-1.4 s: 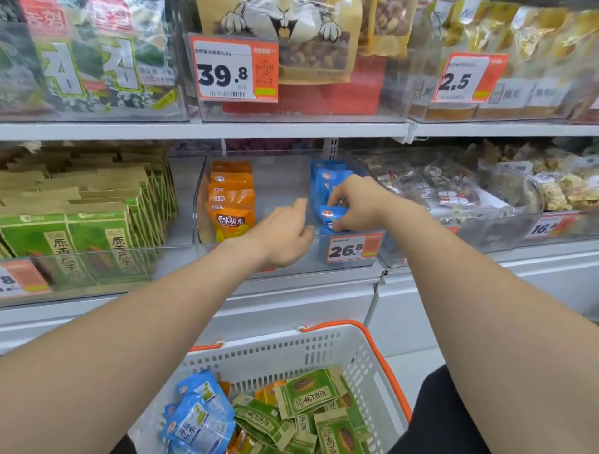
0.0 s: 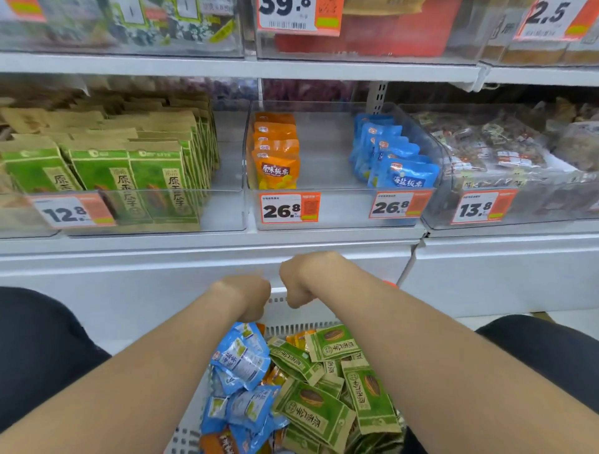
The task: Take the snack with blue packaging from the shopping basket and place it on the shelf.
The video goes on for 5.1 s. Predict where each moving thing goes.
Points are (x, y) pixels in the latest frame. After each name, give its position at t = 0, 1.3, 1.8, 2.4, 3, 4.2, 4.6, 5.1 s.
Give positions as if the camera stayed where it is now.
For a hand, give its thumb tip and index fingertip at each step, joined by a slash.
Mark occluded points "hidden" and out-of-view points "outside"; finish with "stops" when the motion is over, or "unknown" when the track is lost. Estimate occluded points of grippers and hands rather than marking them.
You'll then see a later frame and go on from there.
blue snack pouch: (242, 356) (301, 298) (366, 175) (397, 150) (408, 158) (402, 161) (403, 162) (394, 162)
left hand: (254, 302)/(254, 305) (289, 262)/(293, 276) (349, 205)/(333, 164) (374, 181)/(376, 140) (393, 173)/(391, 164) (401, 180)/(399, 176) (410, 176)/(398, 177) (369, 160)/(373, 164)
right hand: (296, 295)/(305, 288) (299, 295)/(310, 290) (383, 163)/(364, 148) (401, 172)/(394, 164) (437, 154)/(421, 144) (424, 156)/(413, 150) (429, 151)/(410, 149) (418, 146)/(409, 130)

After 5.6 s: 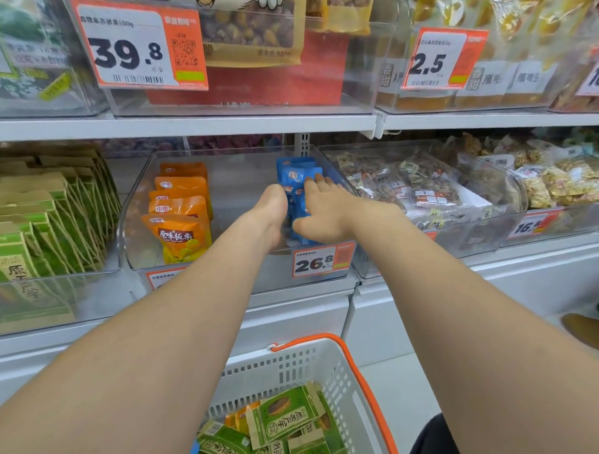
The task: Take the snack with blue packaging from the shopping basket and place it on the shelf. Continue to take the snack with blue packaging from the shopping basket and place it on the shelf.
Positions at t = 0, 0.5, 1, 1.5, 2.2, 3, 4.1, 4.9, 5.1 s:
blue snack pouch: (173, 449) (173, 449) (173, 449) (173, 449) (189, 443) (221, 314) (244, 180) (241, 183) (246, 181)
left hand: (285, 196)/(311, 195) (277, 188)/(289, 204) (199, 295)/(195, 291) (157, 428)/(166, 421) (163, 411)/(177, 415) (182, 303)/(185, 267) (220, 222)/(213, 201) (180, 231)/(203, 197) (181, 223)/(186, 203)
right hand: (296, 221)/(310, 182) (287, 220)/(305, 195) (230, 328)/(238, 328) (215, 386)/(210, 378) (221, 388)/(223, 377) (215, 307)/(226, 282) (258, 180)/(246, 157) (251, 200)/(253, 179) (227, 198)/(232, 191)

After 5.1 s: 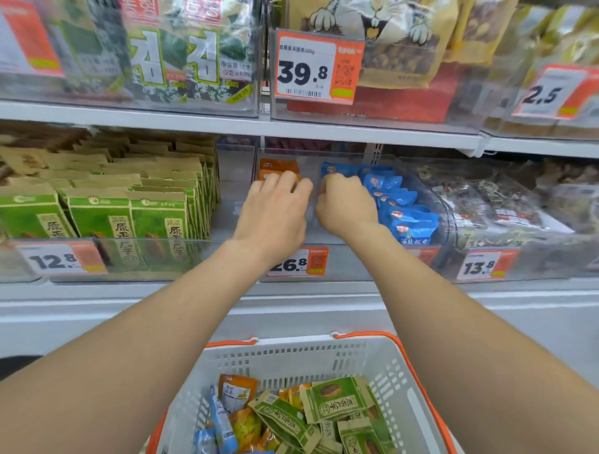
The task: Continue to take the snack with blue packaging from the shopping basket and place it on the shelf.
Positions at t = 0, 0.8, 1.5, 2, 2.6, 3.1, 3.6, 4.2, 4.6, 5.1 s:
blue snack pouch: hidden outside outside (291, 329) (336, 198) (330, 196) (332, 192) (335, 198) stops
blue snack pouch: (222, 421) (222, 421) (222, 421) (222, 421) (222, 421) (222, 421) (222, 421) (222, 421) (222, 421) (237, 450)
left hand: (295, 212)/(300, 195) outside/(231, 443) outside/(243, 449) (287, 334)/(292, 319) (319, 243)/(307, 241) (328, 262)/(304, 259) (331, 265)/(306, 257) (269, 329)/(271, 321) (210, 421)/(236, 394) (222, 421)/(229, 420)
right hand: (328, 196)/(330, 190) (275, 417)/(269, 412) (256, 436)/(261, 444) (292, 327)/(296, 301) (344, 201)/(344, 182) (348, 190)/(338, 170) (351, 183)/(354, 157) (300, 297)/(298, 295) (270, 396)/(264, 396) (275, 399)/(267, 399)

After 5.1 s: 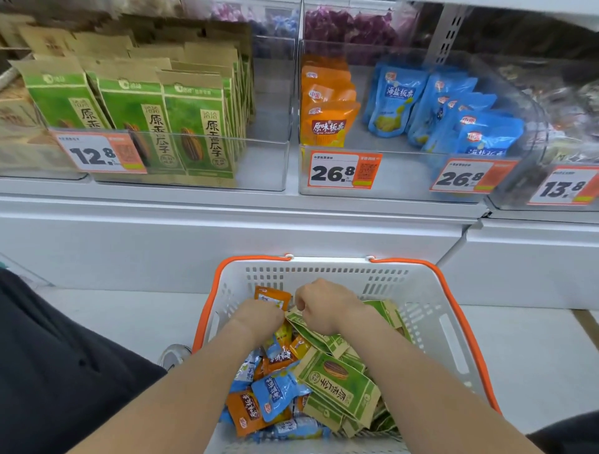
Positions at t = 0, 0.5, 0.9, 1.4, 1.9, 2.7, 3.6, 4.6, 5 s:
blue snack pouch: (272, 346) (306, 308) (333, 271) (355, 152) (411, 103) (393, 109) (391, 113) (407, 105) (407, 105)
blue snack pouch: (278, 393) (278, 393) (278, 393) (278, 393) (278, 393) (278, 393) (278, 393) (278, 393) (289, 400)
left hand: (260, 322)/(266, 322) (319, 284)/(311, 289) (311, 239)/(311, 267) (308, 167)/(320, 182) (348, 185)/(354, 149) (362, 182)/(352, 160) (367, 184)/(352, 160) (283, 323)/(285, 328) (291, 412)/(279, 369)
right hand: (310, 307)/(302, 307) (311, 315)/(309, 293) (330, 280)/(332, 268) (377, 128)/(372, 123) (431, 89)/(432, 75) (418, 115)/(407, 75) (414, 118)/(399, 69) (333, 299)/(325, 299) (327, 330)/(327, 337)

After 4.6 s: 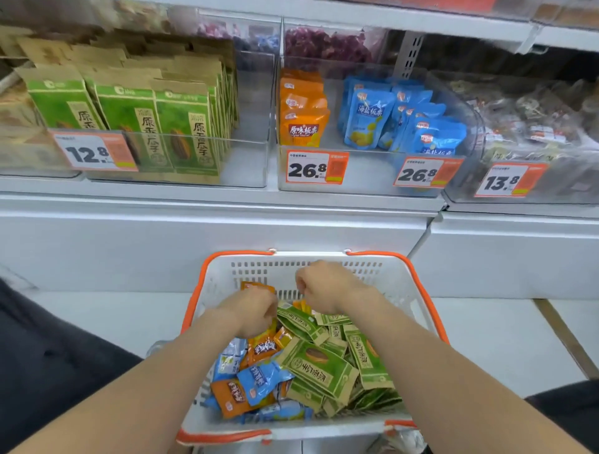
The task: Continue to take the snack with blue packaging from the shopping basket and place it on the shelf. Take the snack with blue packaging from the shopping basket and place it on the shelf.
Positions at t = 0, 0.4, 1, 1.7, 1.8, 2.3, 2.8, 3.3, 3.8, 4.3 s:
blue snack pouch: (263, 380) (270, 384) (266, 337) (311, 207) (319, 184) (387, 87) (368, 114) (370, 120) (382, 106) (382, 106)
left hand: (265, 312)/(267, 317) (274, 396)/(262, 359) (249, 354)/(253, 315) (295, 206)/(284, 222) (303, 185)/(294, 198) (319, 155)/(335, 137) (346, 170)/(328, 162) (344, 171)/(327, 164) (338, 183)/(331, 150) (286, 293)/(287, 289)
right hand: (310, 287)/(304, 288) (306, 317)/(305, 322) (297, 323)/(293, 306) (302, 224)/(311, 196) (306, 206)/(317, 172) (385, 96)/(408, 83) (361, 121)/(374, 104) (382, 122)/(370, 100) (374, 107)/(379, 103) (331, 275)/(332, 270)

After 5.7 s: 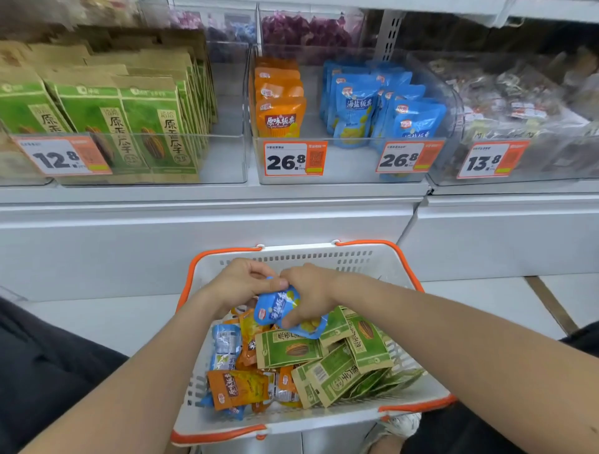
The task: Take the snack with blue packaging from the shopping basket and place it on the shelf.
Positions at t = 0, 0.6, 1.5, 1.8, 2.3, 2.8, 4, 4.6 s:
blue snack pouch: (289, 312) (301, 196) (357, 122) (356, 115) stops
blue snack pouch: (226, 342) (226, 342) (226, 342) (226, 342) (226, 342) (226, 342) (236, 331) (294, 248)
left hand: (289, 283)/(280, 287) (292, 167)/(297, 182) (317, 177)/(323, 143) (322, 173)/(324, 143) (318, 173)/(327, 134) (262, 266)/(265, 266) (249, 297)/(237, 299) (257, 222)/(280, 244)
right hand: (280, 324)/(284, 292) (296, 180)/(299, 164) (357, 103)/(356, 90) (376, 111)/(358, 86) (357, 110)/(357, 85) (306, 230)/(305, 228) (287, 288)/(276, 288) (312, 256)/(317, 245)

